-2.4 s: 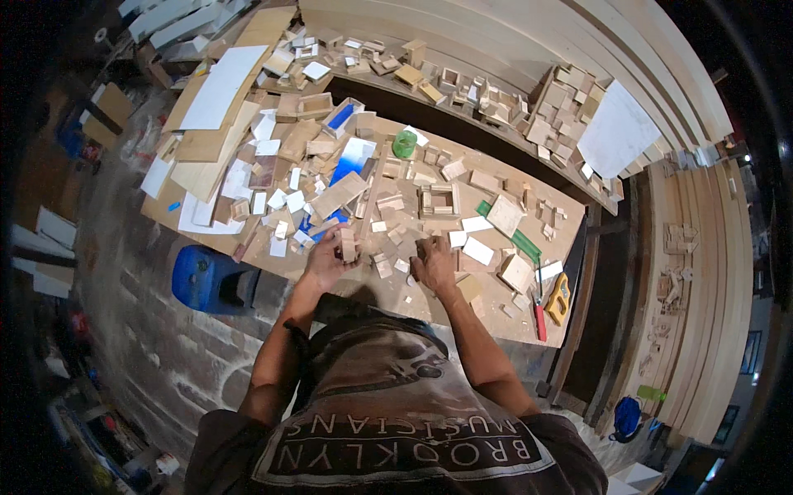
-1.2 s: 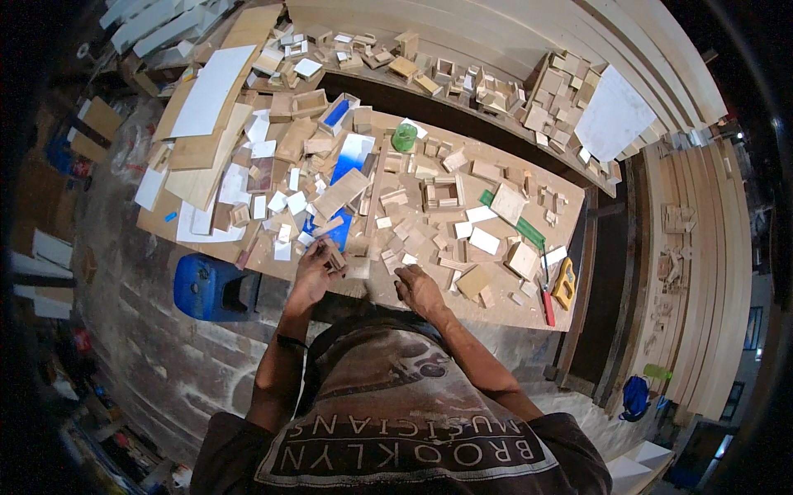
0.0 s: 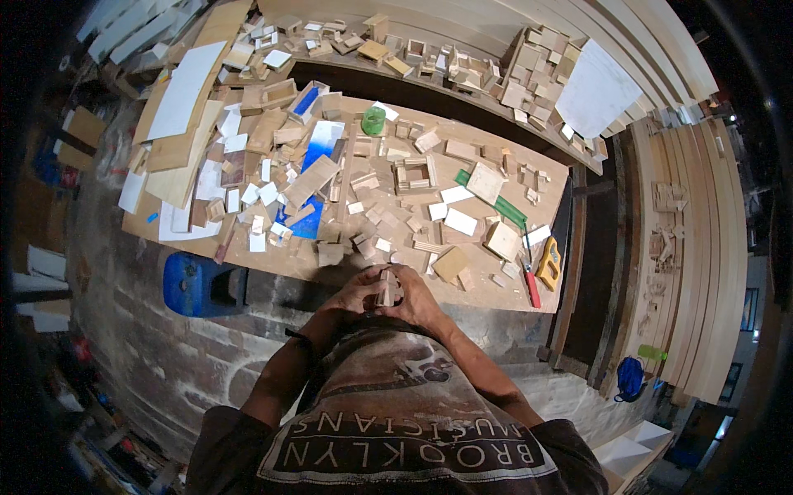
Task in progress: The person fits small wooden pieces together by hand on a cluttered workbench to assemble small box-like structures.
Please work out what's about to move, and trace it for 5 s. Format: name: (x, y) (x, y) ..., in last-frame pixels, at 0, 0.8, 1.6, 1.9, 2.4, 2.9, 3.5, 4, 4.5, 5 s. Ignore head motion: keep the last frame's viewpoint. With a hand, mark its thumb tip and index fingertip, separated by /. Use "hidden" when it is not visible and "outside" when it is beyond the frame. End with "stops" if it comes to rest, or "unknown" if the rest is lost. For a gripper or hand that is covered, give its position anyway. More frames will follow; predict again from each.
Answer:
stack of small wooden pieces: (388, 287) (412, 290) (424, 252) (438, 236) (423, 240) (428, 264) (398, 279) (375, 268) (333, 275) (323, 267)
left hand: (385, 282)/(395, 268) (407, 293)/(405, 292) (396, 245)/(389, 241) (393, 225)/(380, 200) (425, 262)/(409, 218) (422, 282)/(418, 246) (392, 283)/(390, 270) (368, 253)/(365, 248) (328, 263)/(328, 256) (336, 269)/(326, 254)
right hand: (381, 313)/(384, 267) (418, 298)/(414, 274) (426, 262)/(432, 260) (440, 246)/(443, 244) (434, 245)/(422, 242) (439, 271)/(430, 265) (407, 281)/(401, 264) (381, 274)/(377, 258) (386, 233)/(392, 224) (376, 236)/(368, 221)

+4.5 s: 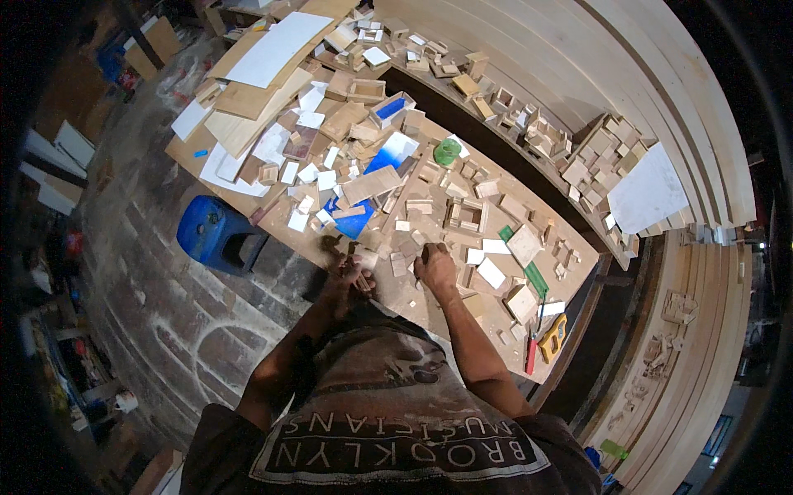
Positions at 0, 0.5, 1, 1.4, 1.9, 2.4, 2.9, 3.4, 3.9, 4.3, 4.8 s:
stack of small wooden pieces: (359, 278) (352, 267) (351, 266) (367, 272) (358, 268) (354, 264) (350, 262) (341, 262) (352, 263) (360, 260) (341, 262)
small flat wooden tile: hidden hidden (411, 244) (387, 245) (383, 247) (384, 246) (410, 244) (387, 247) (393, 247) (421, 223) (416, 218)
left hand: (360, 266)/(361, 259) (363, 274)/(359, 257) (359, 269)/(357, 254) (374, 282)/(375, 264) (367, 279)/(368, 260) (362, 272)/(362, 256) (360, 266)/(359, 254) (352, 268)/(351, 253) (360, 266)/(362, 251) (369, 268)/(371, 252) (352, 269)/(351, 253)
right hand: (420, 259)/(428, 253) (410, 258)/(408, 242) (417, 258)/(413, 245) (386, 255)/(393, 237) (383, 258)/(392, 239) (385, 254)/(393, 237) (407, 255)/(415, 241) (393, 255)/(385, 241) (392, 257)/(400, 242) (413, 225)/(429, 224) (409, 218)/(425, 221)

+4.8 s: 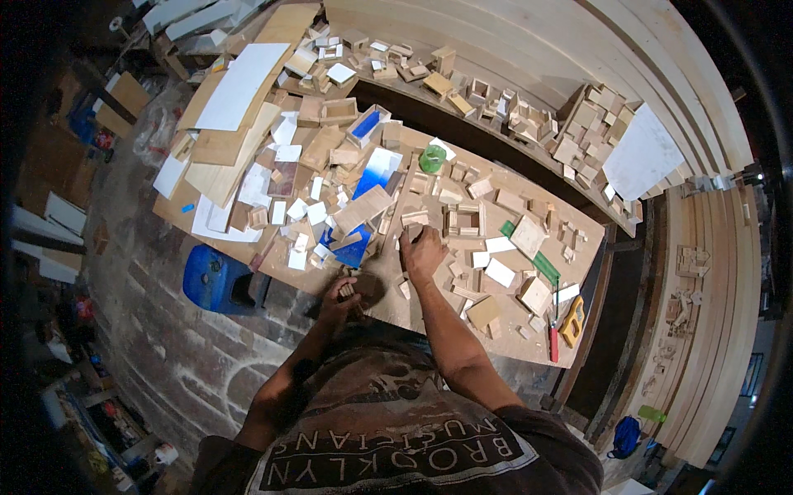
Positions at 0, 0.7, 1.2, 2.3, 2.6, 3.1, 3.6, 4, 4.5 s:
stack of small wooden pieces: (347, 291) (389, 285) (409, 294) (446, 315) (455, 316) (458, 314) (479, 311) (471, 310) (473, 308)
small flat wooden tile: (413, 231) (412, 276) (423, 286) hidden hidden hidden hidden hidden hidden
left hand: (359, 296)/(355, 279) (399, 278)/(400, 270) (413, 276)/(417, 278) (458, 307)/(465, 303) (464, 304)/(467, 305) (467, 295)/(467, 295) (472, 297)/(473, 287) (478, 313)/(474, 289) (476, 307)/(471, 280)
right hand: (405, 232)/(422, 232) (404, 289)/(415, 286) (420, 299)/(428, 278) (458, 320)/(457, 299) (468, 319)/(466, 300) (473, 315)/(477, 298) (485, 313)/(486, 305) (478, 320)/(474, 306) (477, 312)/(471, 302)

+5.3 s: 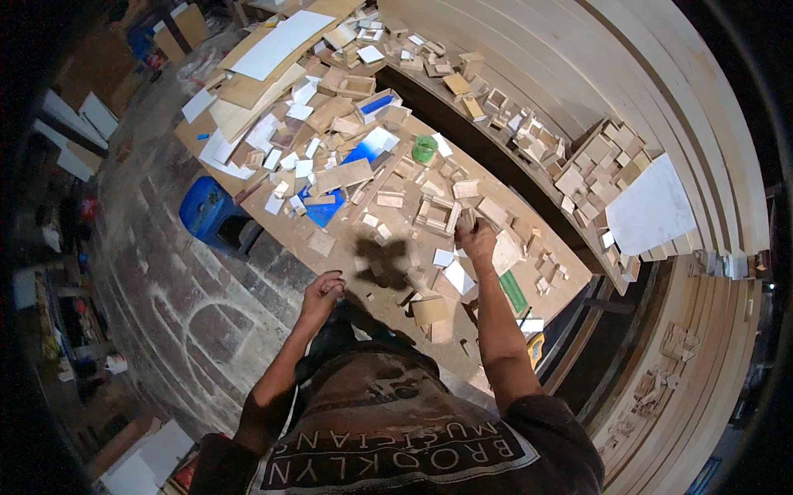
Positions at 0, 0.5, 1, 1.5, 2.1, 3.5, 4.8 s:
stack of small wooden pieces: (466, 222) (472, 224) (473, 223) (445, 276) (410, 265) (389, 271) (394, 278)
small pale wooden block: (369, 220) (369, 220) (369, 220) (369, 220) (369, 220) (352, 213) hidden
left hand: (342, 286)/(341, 273) (352, 260)/(353, 250) (341, 256)/(343, 245) (352, 236)/(355, 229) (365, 223)/(378, 212) (355, 217)/(365, 210) (386, 275)/(398, 264)
right hand: (462, 228)/(471, 225) (469, 222)/(469, 225) (473, 223)/(481, 221) (455, 270)/(460, 267) (410, 266)/(413, 256) (386, 273)/(395, 257) (386, 291)/(398, 266)

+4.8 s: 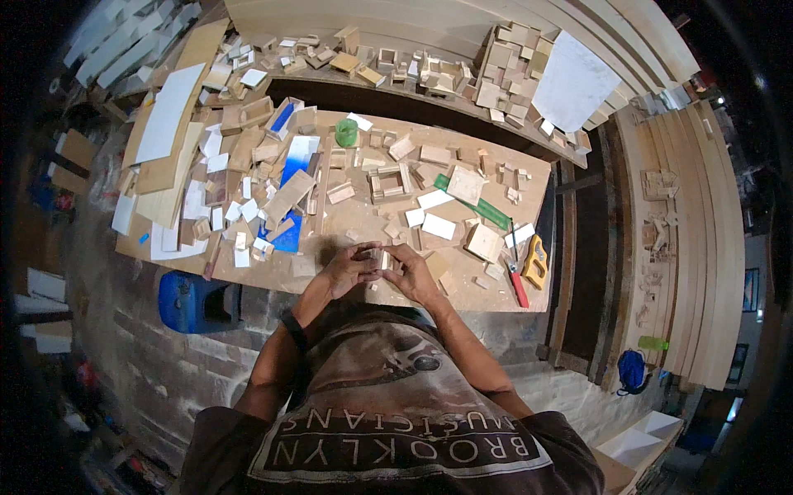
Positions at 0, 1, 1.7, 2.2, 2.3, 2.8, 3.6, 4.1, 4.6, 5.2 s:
stack of small wooden pieces: (383, 260) (414, 264) (423, 252) (432, 244) (433, 242) (434, 239) (430, 202) (433, 202) (419, 204) (419, 247)
left hand: (375, 262)/(379, 247) (417, 272)/(412, 265) (423, 259)/(417, 253) (410, 257)/(406, 249) (393, 262)/(389, 256) (345, 278)/(334, 270) (341, 275)/(328, 255) (331, 298)/(322, 285) (330, 291)/(324, 279) (345, 263)/(340, 247)
right hand: (383, 275)/(381, 248) (421, 275)/(419, 262) (427, 257)/(422, 251) (436, 241)/(434, 241) (439, 237)/(437, 238) (437, 237)/(432, 238) (430, 188)/(433, 191) (435, 191)/(434, 194) (417, 187)/(418, 192) (422, 238)/(422, 234)

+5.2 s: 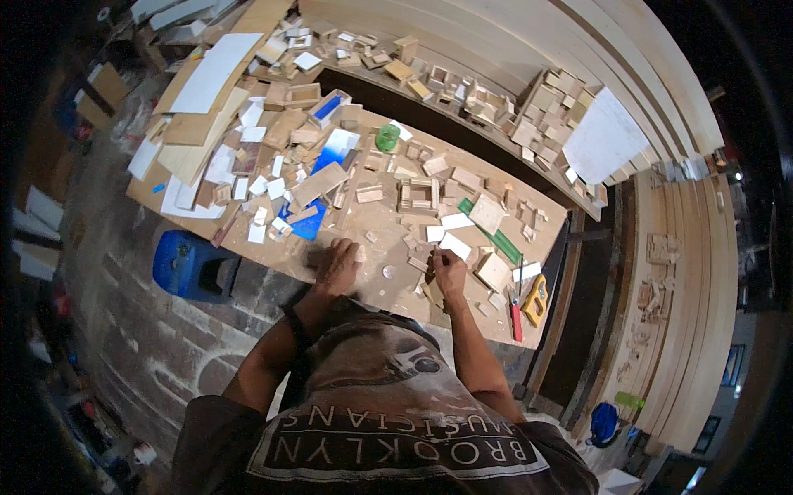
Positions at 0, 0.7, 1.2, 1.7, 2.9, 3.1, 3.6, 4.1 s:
stack of small wooden pieces: (432, 264) (416, 245) (399, 232) (402, 236) (383, 276) (383, 279) (386, 278) (369, 261)
square plywood panel: (316, 257) (318, 256) (319, 255) (321, 254) (332, 260) (333, 262) (338, 264) (352, 259)
left hand: (358, 263)/(357, 246) (344, 260)/(344, 249) (301, 267)/(298, 254) (313, 264)/(311, 247) (332, 274)/(325, 248) (324, 271)/(331, 247) (336, 278)/(335, 249) (340, 252)/(359, 262)
right hand: (437, 256)/(437, 252) (418, 234)/(421, 232) (404, 226)/(405, 221) (405, 228)/(407, 223) (382, 270)/(386, 265) (381, 277)/(385, 267) (386, 283)/(390, 271) (366, 259)/(366, 257)

